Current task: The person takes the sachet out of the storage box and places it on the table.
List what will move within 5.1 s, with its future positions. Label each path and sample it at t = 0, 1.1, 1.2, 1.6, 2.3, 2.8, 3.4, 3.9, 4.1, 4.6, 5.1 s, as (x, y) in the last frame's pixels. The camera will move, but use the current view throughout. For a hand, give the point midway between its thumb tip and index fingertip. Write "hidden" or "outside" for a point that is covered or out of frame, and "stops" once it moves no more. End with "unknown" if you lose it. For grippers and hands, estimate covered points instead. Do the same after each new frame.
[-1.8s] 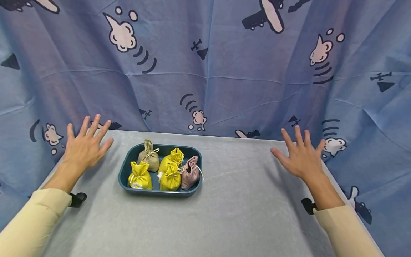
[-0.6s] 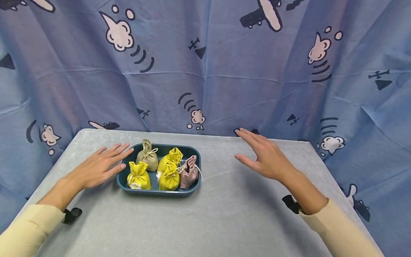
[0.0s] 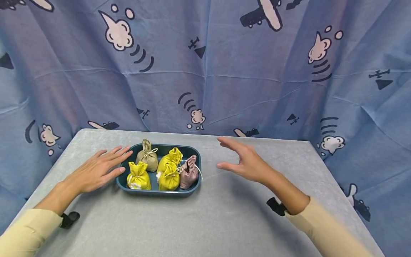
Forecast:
pink drawstring sachet: (189, 174) (189, 174) (189, 174) (189, 174) (187, 176) (188, 176) (190, 169) (205, 155) (214, 154) (231, 154) (234, 158)
right hand: (224, 151) (195, 162) (194, 162) (191, 163) (191, 166) (193, 165) (196, 155) (212, 140) (220, 140) (239, 140) (242, 144)

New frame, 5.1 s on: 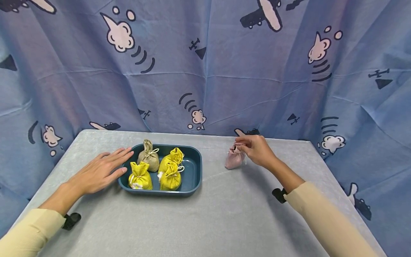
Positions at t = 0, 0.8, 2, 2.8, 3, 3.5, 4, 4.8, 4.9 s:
yellow drawstring sachet: (170, 178) (170, 178) (170, 178) (170, 178) (170, 178) (169, 178) (170, 179) (176, 174) (178, 171)
right hand: (243, 144) (223, 146) (177, 165) (173, 168) (172, 168) (171, 170) (172, 170) (178, 157) (179, 153)

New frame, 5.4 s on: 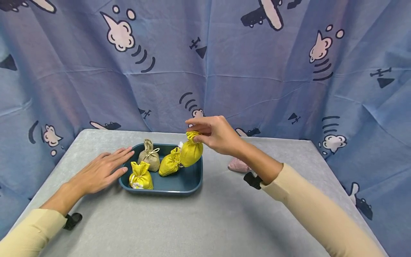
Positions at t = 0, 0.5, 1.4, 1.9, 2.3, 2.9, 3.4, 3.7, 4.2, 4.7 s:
yellow drawstring sachet: (191, 151) (209, 141) (218, 149) (217, 153) (214, 150) stops
right hand: (196, 132) (217, 125) (227, 136) (227, 141) (224, 140) (202, 142) (188, 149) (186, 153) (184, 155) (180, 155)

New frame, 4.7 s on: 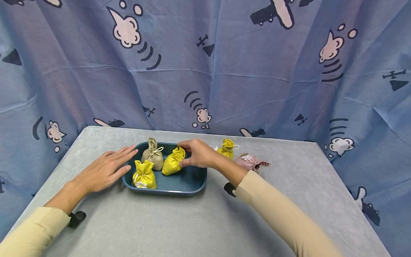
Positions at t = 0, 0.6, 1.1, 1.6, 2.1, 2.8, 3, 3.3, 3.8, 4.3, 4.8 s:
yellow drawstring sachet: (173, 162) (174, 164) (174, 165) (181, 168) (190, 160) (211, 151) (218, 153) (223, 158) (223, 167) (219, 173) (219, 174)
right hand: (185, 155) (184, 156) (185, 156) (187, 154) (194, 145) (217, 135) (225, 136) (230, 142) (229, 152) (224, 159) (223, 160)

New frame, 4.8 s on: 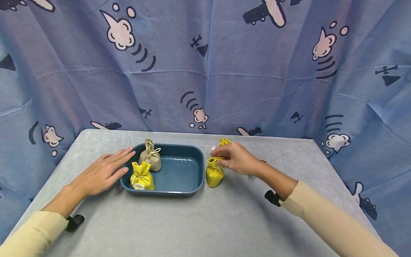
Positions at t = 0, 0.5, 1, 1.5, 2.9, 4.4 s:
right hand: (219, 160) (214, 153) (196, 152) (177, 155) (146, 165) (145, 167)

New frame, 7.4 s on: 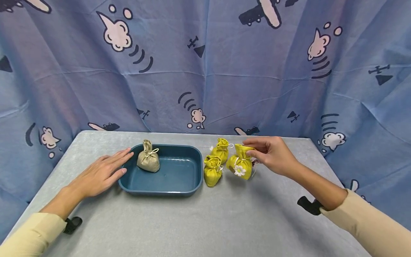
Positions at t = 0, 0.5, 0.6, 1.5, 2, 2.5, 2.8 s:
yellow drawstring sachet: (240, 163) (236, 174) stops
right hand: (251, 149) (245, 160) (244, 161) (238, 150) (223, 135) (203, 140) (193, 142)

